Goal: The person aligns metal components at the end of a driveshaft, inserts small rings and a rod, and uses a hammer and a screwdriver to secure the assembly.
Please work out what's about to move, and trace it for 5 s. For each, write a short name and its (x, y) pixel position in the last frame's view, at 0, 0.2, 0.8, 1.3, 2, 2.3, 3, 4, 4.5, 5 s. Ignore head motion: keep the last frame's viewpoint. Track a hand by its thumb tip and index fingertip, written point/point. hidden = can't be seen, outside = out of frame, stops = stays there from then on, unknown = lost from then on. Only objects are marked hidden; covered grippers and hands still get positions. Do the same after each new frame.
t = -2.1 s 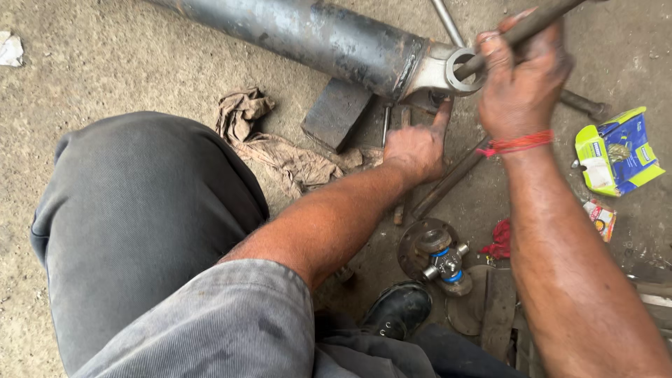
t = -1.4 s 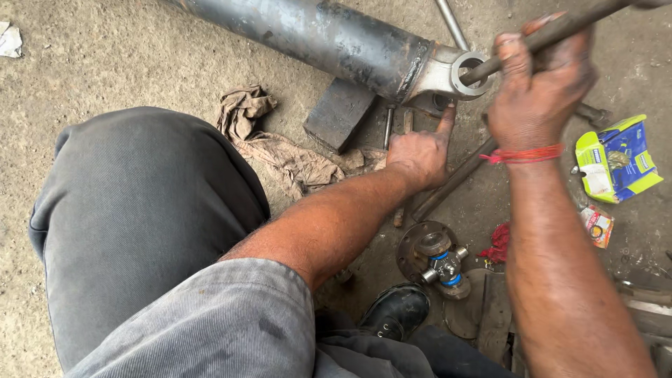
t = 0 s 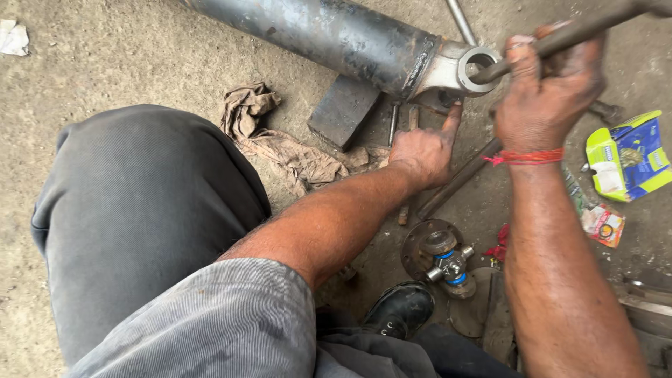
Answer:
steel driveshaft with yoke: (331, 35) (331, 35) (331, 35) outside outside outside outside stops
long steel rod with bolt head: (556, 40) (590, 39) (651, 130) (517, 159) (500, 149) stops
dark metal circlip: hidden hidden (409, 94) (409, 94) (408, 98) (439, 93) (439, 89) (429, 85) (429, 81) (427, 78)
left hand: (440, 166)/(450, 101) (440, 166)/(451, 101) (469, 139)/(461, 126) (458, 15)/(437, 11) (456, 16)/(439, 14) (449, 12)/(428, 12) (446, 11)/(429, 6) (463, 116)/(455, 90) (465, 121)/(468, 69) (440, 130)/(456, 73)
right hand: (519, 35)/(547, 29) (569, 27)/(609, 10) (608, 90)/(613, 97) (479, 118)/(499, 105) (449, 87)/(448, 78) (489, 83)/(497, 82) (475, 86)/(481, 86) (446, 150)/(475, 141) (451, 153)/(475, 143) (455, 145)/(466, 142)

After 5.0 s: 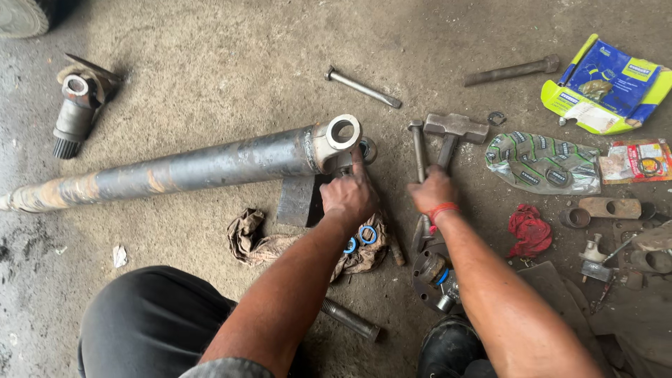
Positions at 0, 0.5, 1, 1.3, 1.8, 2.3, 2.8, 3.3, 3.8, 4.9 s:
long steel rod with bolt head: (423, 176) (408, 182) (400, 194) (389, 192) (393, 191) (396, 189) (391, 184) (397, 197) (387, 197) (387, 192)
left hand: (367, 190)/(352, 148) (357, 188)/(356, 150) (355, 191)/(356, 150) (355, 189)/(354, 149) (355, 186)/(355, 148) (354, 189)/(354, 149) (354, 189)/(353, 147) (350, 201)/(355, 146) stops
right hand: (412, 186)/(423, 177) (433, 200)/(416, 161) (424, 204)/(408, 160) (414, 201)/(401, 161) (415, 207)/(404, 163) (416, 207)/(406, 164) (417, 202)/(407, 163) (422, 216)/(408, 175) (418, 217)/(401, 178) (418, 215)/(400, 175)

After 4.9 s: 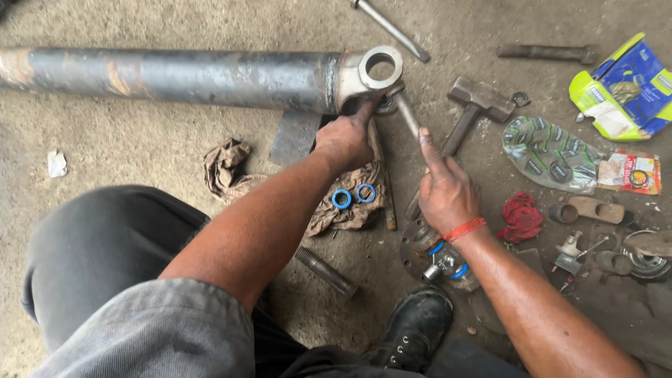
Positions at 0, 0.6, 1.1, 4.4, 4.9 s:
steel driveshaft with yoke: (200, 77) (200, 77) (200, 77) (147, 55) (149, 59)
left hand: (362, 151)/(375, 92) (362, 153)/(377, 92) (360, 152)/(371, 98) (327, 119)/(323, 43) (327, 118)/(325, 45)

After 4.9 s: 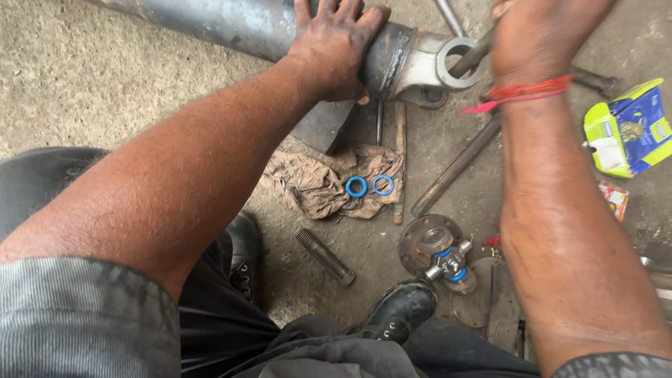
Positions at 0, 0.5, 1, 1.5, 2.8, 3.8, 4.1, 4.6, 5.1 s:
steel driveshaft with yoke: (268, 23) (270, 24) (230, 9) (229, 5) (241, 9) outside outside outside outside
long steel rod with bolt head: hidden (523, 39) (557, 15) (542, 17) (531, 9) outside (619, 145) (531, 225) (523, 227)
short screwdriver-like metal punch: (379, 122) (379, 122) (379, 122) (379, 122) (379, 122) (379, 122) (379, 122) (379, 122) (382, 108)
left hand: (361, 103)/(386, 10) (364, 97)/(384, 11) (363, 100)/(383, 12) (360, 99)/(383, 9) (359, 95)/(384, 4) (359, 94)/(384, 1) (364, 99)/outside (357, 98)/outside (365, 99)/outside

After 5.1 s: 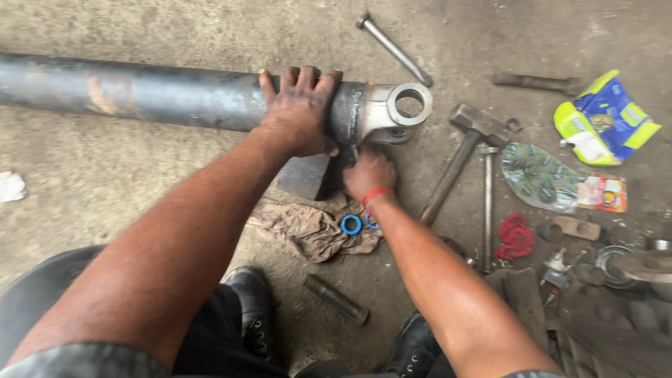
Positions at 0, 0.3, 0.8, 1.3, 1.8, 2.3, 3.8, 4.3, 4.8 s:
steel driveshaft with yoke: (205, 98) (199, 99) (193, 105) (202, 105) (203, 108) (207, 108) (199, 105) stops
short screwdriver-like metal punch: (355, 154) (379, 190) (425, 151) (419, 143) (428, 155) (419, 151) (425, 152) (438, 173) (425, 243)
left hand: (333, 155)/(335, 71) (330, 156)/(333, 71) (333, 159)/(331, 76) stops
right hand: (351, 167)/(361, 155) (367, 194)/(371, 189) (443, 164)/(435, 142) (435, 144)/(424, 132) (431, 162)/(429, 151) (430, 152)/(427, 141) (429, 153)/(423, 143) (443, 183)/(447, 170) (369, 221)/(369, 211)

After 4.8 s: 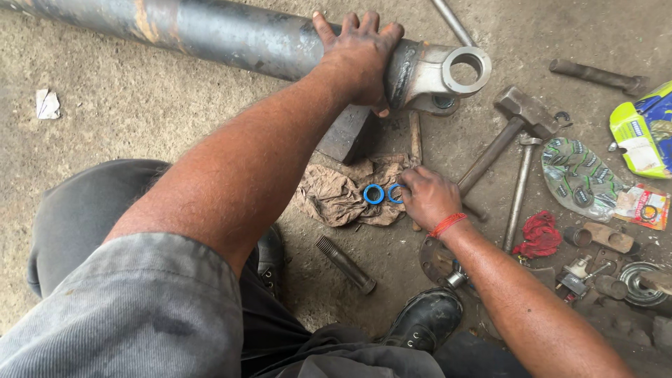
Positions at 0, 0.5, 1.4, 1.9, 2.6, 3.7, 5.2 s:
steel driveshaft with yoke: (252, 40) (259, 41) (251, 39) (249, 38) (248, 40) (245, 36) (282, 46)
thin blue seal ring: (397, 194) (444, 107) (437, 105) (443, 105) (438, 110) (449, 106) (444, 107)
right hand: (401, 191)/(403, 181) (462, 93)/(473, 76) (445, 107)/(461, 90) (450, 92)/(450, 94) (437, 86)/(433, 93) (452, 82)/(458, 66) (429, 131)/(428, 121)

